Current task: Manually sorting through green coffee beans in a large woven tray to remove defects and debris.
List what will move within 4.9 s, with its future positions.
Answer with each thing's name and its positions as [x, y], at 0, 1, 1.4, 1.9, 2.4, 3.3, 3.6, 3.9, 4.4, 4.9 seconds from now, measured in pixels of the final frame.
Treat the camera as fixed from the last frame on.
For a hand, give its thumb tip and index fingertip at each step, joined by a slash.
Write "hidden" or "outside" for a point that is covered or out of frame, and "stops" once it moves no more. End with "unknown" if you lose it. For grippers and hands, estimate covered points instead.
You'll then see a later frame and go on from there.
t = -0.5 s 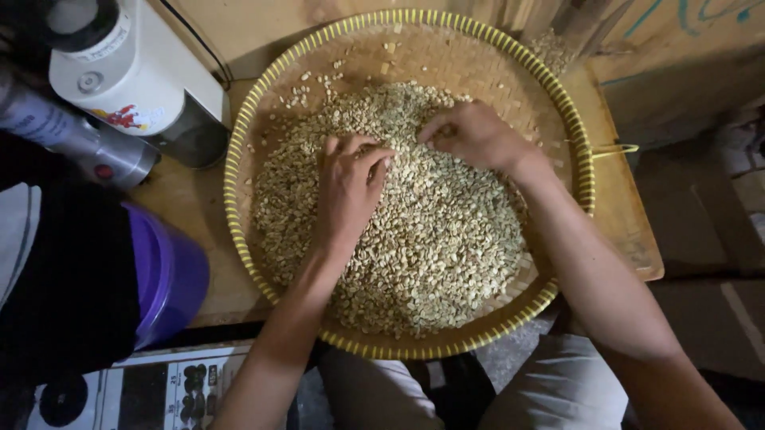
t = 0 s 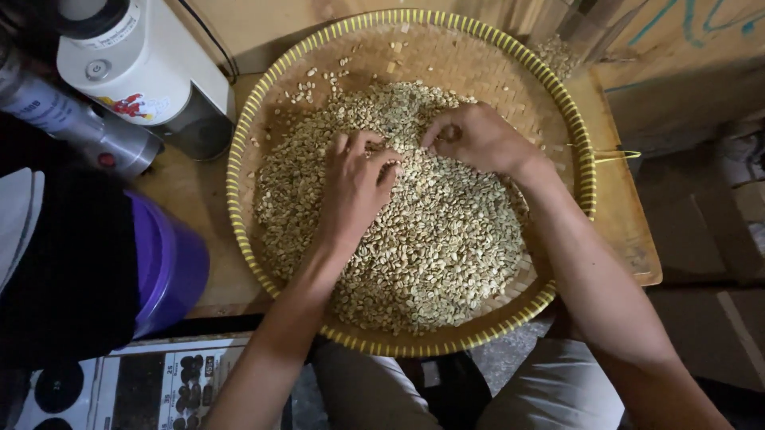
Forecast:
left hand: [394, 167]/[396, 160] [388, 168]/[392, 161] [386, 167]/[392, 159] [377, 154]/[392, 145] [382, 156]/[391, 150] [379, 159]/[388, 153] [381, 156]/[391, 152] [382, 157]/[391, 151] [410, 173]/[398, 151] [378, 155]/[387, 145]
right hand: [439, 152]/[429, 147] [416, 159]/[413, 150] [418, 154]/[416, 152] [450, 98]/[460, 120] [423, 155]/[421, 157] [419, 171]/[408, 161] [417, 173]/[406, 162] [416, 170]/[410, 166] [426, 169]/[415, 157] [422, 173]/[410, 164]

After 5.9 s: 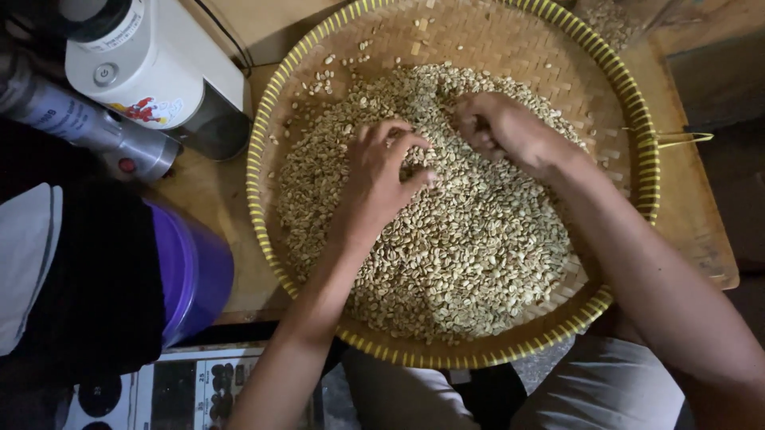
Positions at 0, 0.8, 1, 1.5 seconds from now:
left hand: [433, 172]/[423, 147] [443, 175]/[445, 141] [462, 185]/[462, 142] [426, 157]/[439, 145]
right hand: [461, 113]/[469, 123] [537, 50]/[553, 72] [523, 49]/[549, 76] [487, 101]/[470, 119]

